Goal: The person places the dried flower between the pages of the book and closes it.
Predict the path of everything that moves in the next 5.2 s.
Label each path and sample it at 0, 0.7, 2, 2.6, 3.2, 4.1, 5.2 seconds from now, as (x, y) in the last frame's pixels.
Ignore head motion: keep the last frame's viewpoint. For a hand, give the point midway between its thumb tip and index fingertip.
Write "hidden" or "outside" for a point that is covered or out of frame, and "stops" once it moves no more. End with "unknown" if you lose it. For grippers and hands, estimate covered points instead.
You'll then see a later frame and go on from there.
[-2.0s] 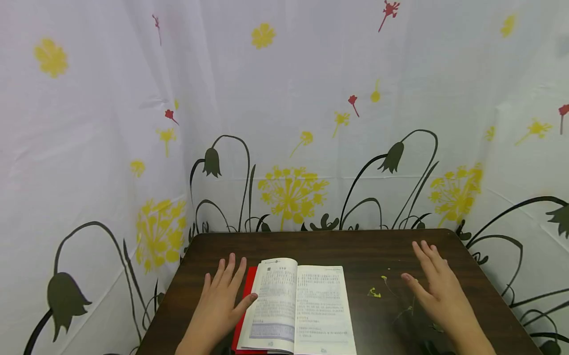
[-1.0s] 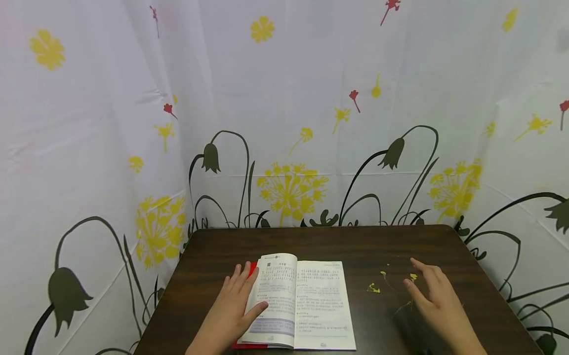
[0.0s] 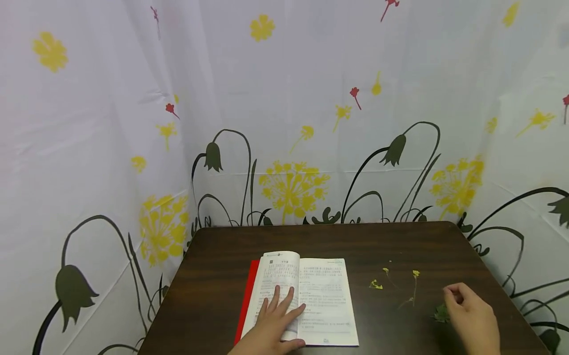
green fern leaf: (442, 313) (451, 311) (448, 299) (453, 302) (449, 300) (431, 291) (342, 283)
right hand: (430, 287) (435, 318) (439, 311) (439, 313) (435, 304) (423, 292) (335, 286)

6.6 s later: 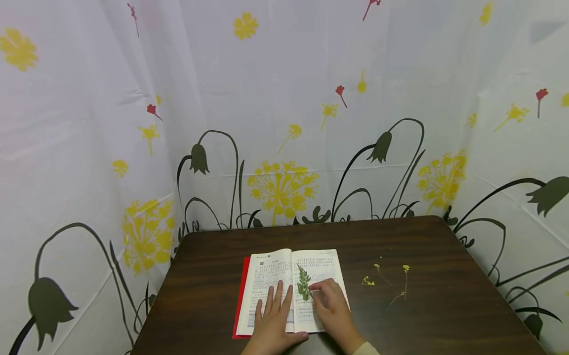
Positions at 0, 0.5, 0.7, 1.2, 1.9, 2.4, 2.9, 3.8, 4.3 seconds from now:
right hand: (299, 291) (301, 287) (299, 293) (300, 298) (323, 311) (324, 312) (322, 315) (330, 305) (327, 292)

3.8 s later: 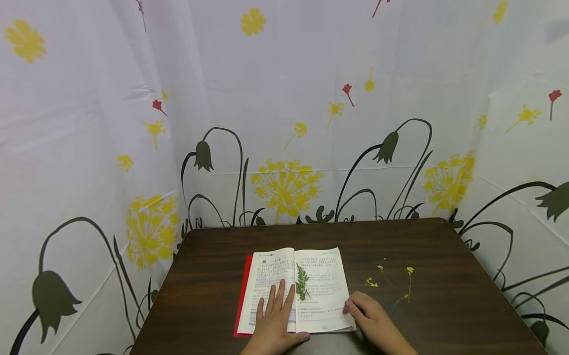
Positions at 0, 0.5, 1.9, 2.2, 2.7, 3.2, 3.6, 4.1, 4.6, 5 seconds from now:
right hand: (332, 305) (329, 292) (289, 315) (287, 319) (281, 323) (281, 325) (285, 323) (297, 327) (327, 294) (376, 267)

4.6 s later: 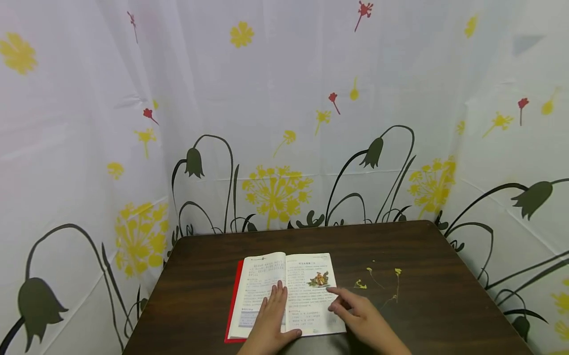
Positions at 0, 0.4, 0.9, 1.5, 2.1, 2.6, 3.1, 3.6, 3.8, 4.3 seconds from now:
yellow dried flower sprig: (397, 277) (397, 277) (397, 277) (398, 277) (401, 277) (404, 278) (401, 277) (404, 275) (409, 270) (407, 264)
right hand: (316, 296) (364, 268) (392, 274) (385, 282) (389, 283) (397, 287) (398, 292) (397, 288) (400, 285) (404, 276)

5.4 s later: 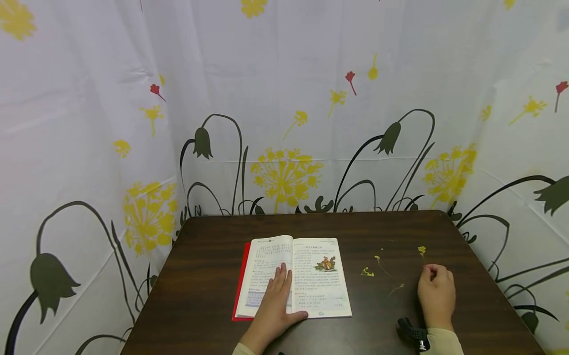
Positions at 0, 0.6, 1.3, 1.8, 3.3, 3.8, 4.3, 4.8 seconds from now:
yellow dried flower sprig: (422, 254) (387, 248) (334, 255) (304, 263) (295, 265) stops
right hand: (413, 266) (380, 258) (327, 261) (302, 267) (284, 283) (289, 294) (318, 301) (322, 301)

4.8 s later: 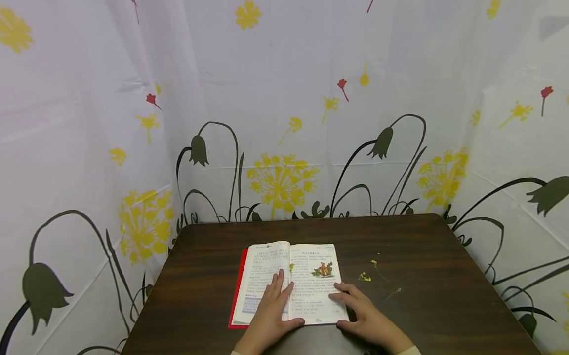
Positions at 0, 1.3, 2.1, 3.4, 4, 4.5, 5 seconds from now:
right hand: (320, 306) (328, 289) (316, 300) (295, 316) (290, 322) (285, 325) (311, 306)

